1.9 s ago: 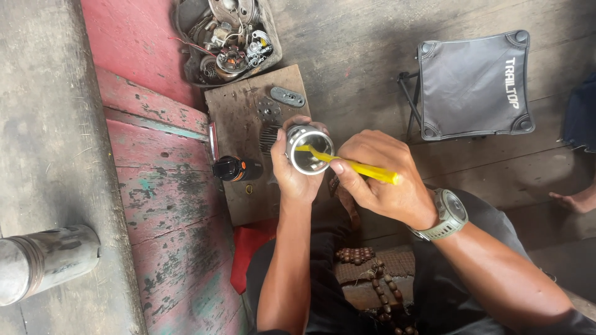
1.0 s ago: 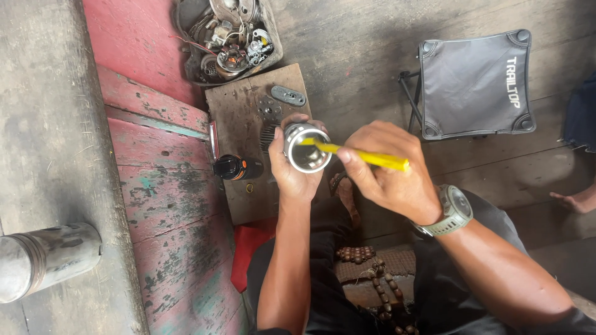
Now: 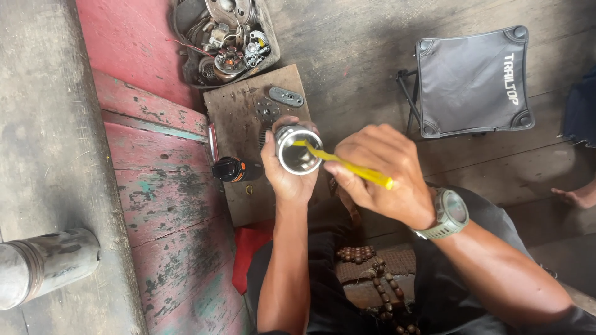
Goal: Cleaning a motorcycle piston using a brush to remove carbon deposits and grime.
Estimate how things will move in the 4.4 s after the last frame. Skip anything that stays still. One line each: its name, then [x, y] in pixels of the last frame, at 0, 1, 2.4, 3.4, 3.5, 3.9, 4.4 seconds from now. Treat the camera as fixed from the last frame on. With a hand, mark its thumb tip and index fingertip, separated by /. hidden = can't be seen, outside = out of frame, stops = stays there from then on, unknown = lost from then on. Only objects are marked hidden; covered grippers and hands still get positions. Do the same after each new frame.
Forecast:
silver metal piston: [298, 148] [291, 140] [287, 143] [284, 150] [285, 151] [292, 146] [300, 142]
yellow wire brush: [340, 163] [355, 165] [380, 144] [373, 165] [373, 164] [380, 165] [353, 162]
left hand: [266, 134]/[289, 120] [255, 131]/[278, 113] [253, 134]/[276, 114] [253, 137]/[282, 116] [256, 136]/[282, 115] [260, 134]/[283, 113] [263, 134]/[285, 112]
right hand: [331, 164]/[334, 166] [349, 162]/[352, 164] [383, 144]/[375, 139] [373, 168]/[368, 159] [373, 167]/[368, 160] [384, 164]/[377, 160] [342, 160]/[349, 162]

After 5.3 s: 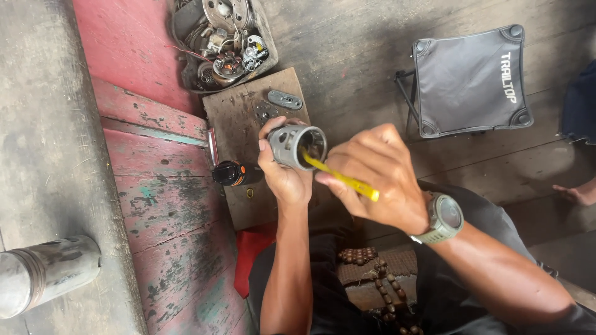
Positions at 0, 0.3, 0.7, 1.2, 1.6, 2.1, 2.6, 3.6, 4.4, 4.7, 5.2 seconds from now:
yellow wire brush: [334, 174] [337, 169] [338, 174] [338, 172] [342, 163] [340, 162] [339, 165] [339, 173] [340, 170] [339, 171] [342, 165]

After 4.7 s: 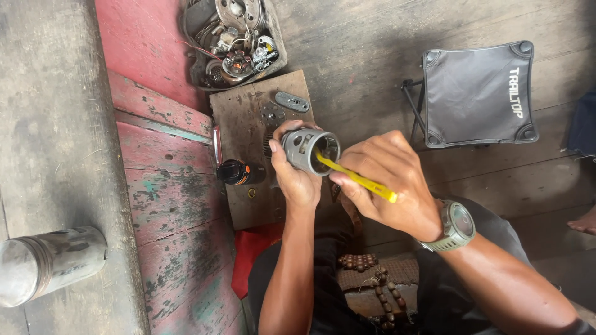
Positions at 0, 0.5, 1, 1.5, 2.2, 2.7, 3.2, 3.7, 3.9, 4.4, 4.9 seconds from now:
silver metal piston: [310, 151] [308, 150] [306, 150] [306, 149] [309, 149] [306, 149] [308, 149] [311, 148] [308, 147] [298, 143] [301, 143]
yellow wire brush: [349, 173] [352, 167] [353, 167] [354, 167] [345, 174] [350, 168] [348, 172] [345, 174] [353, 170] [408, 139] [381, 156]
right hand: [334, 175]/[338, 171] [337, 170]/[343, 169] [341, 169]/[344, 167] [342, 172]/[345, 166] [331, 176]/[337, 174] [335, 168]/[342, 168] [332, 170]/[337, 172] [330, 172]/[337, 176] [339, 170]/[343, 171] [401, 135]/[400, 132] [371, 159]/[372, 145]

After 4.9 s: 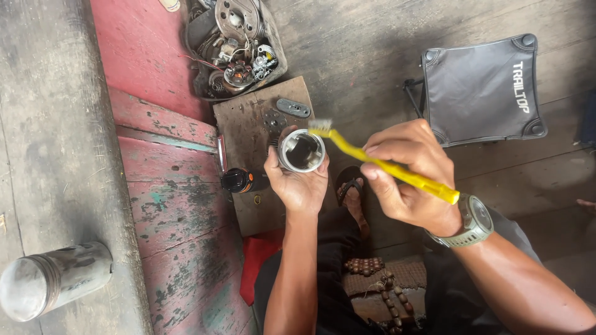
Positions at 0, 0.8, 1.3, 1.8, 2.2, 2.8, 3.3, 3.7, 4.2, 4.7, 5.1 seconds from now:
silver metal piston: [302, 150] [316, 151] [319, 155] [317, 152] [315, 150] [310, 155] [318, 153] stops
yellow wire brush: [376, 163] [357, 168] [359, 168] [356, 167] [385, 164] [374, 176] [347, 175] [361, 165] [357, 164] [355, 170] [359, 168]
left hand: [268, 146]/[290, 127] [278, 145]/[306, 128] [283, 146]/[308, 134] [282, 145]/[303, 135] [277, 140]/[301, 133] [283, 148]/[299, 132] [288, 147]/[305, 134] stops
right hand: [366, 166]/[367, 153] [345, 172]/[347, 168] [346, 171]/[350, 165] [343, 172]/[347, 169] [371, 164]/[373, 155] [361, 176]/[360, 171] [334, 178]/[337, 173] [348, 168]/[350, 161] [343, 167]/[345, 162] [340, 174]/[342, 170] [344, 172]/[346, 166]

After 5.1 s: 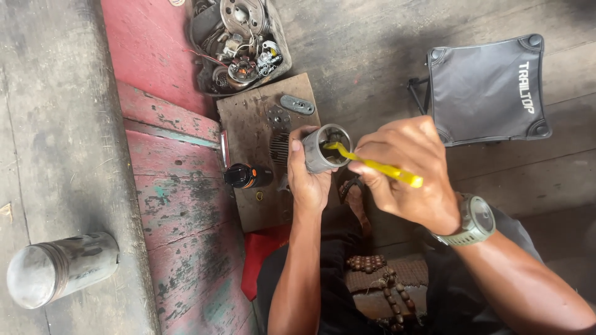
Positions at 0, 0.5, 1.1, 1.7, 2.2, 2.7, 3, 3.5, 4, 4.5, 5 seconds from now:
silver metal piston: [327, 148] [323, 147] [322, 144] [309, 154] [312, 154] [326, 156] [327, 158] [327, 162] [326, 161] [331, 161] [317, 157]
yellow wire brush: [367, 163] [370, 156] [384, 158] [405, 160] [355, 186] [355, 179] [357, 175] [357, 178] [356, 180] [357, 179] [412, 147]
left hand: [292, 142]/[313, 128] [291, 143]/[312, 130] [289, 140]/[308, 125] [275, 142]/[306, 129] [279, 140]/[311, 133] [292, 139]/[323, 134] [297, 136]/[329, 138] [305, 142]/[333, 140] [311, 139]/[332, 142] [313, 139]/[338, 145] [299, 144]/[328, 138]
right hand: [351, 167]/[353, 161] [352, 160]/[358, 158] [364, 158]/[372, 154] [390, 161]/[405, 153] [343, 191]/[347, 182] [344, 180]/[345, 179] [352, 176]/[351, 175] [353, 181]/[351, 177] [352, 188]/[348, 181] [353, 181]/[351, 173] [392, 144]/[407, 136]

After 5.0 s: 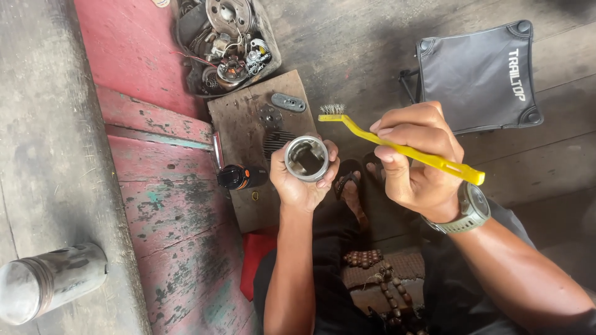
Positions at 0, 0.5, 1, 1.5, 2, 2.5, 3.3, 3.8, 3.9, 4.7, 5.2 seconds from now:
silver metal piston: [306, 158] [316, 156] [315, 155] [319, 153] [320, 154] [324, 155] [324, 157] [316, 152] [316, 153] [310, 165] [311, 160]
yellow wire brush: [395, 146] [395, 153] [362, 173] [343, 171] [345, 170] [344, 173] [343, 171] [363, 168] [387, 150] [357, 182] [354, 178]
left hand: [288, 146]/[317, 139] [288, 142]/[314, 135] [283, 141]/[320, 133] [290, 136]/[321, 134] [291, 136]/[322, 141] [296, 136]/[324, 141] [297, 138]/[321, 142] [291, 136]/[327, 140] [292, 136]/[327, 144] [291, 143]/[323, 148] [292, 142]/[326, 145]
right hand: [375, 143]/[389, 135] [376, 146]/[390, 140] [348, 174]/[353, 170] [335, 175]/[334, 164] [334, 177]/[337, 168] [339, 180]/[337, 167] [347, 173]/[335, 167] [351, 172]/[349, 168] [374, 145]/[378, 144] [348, 182]/[351, 178] [346, 181]/[347, 175]

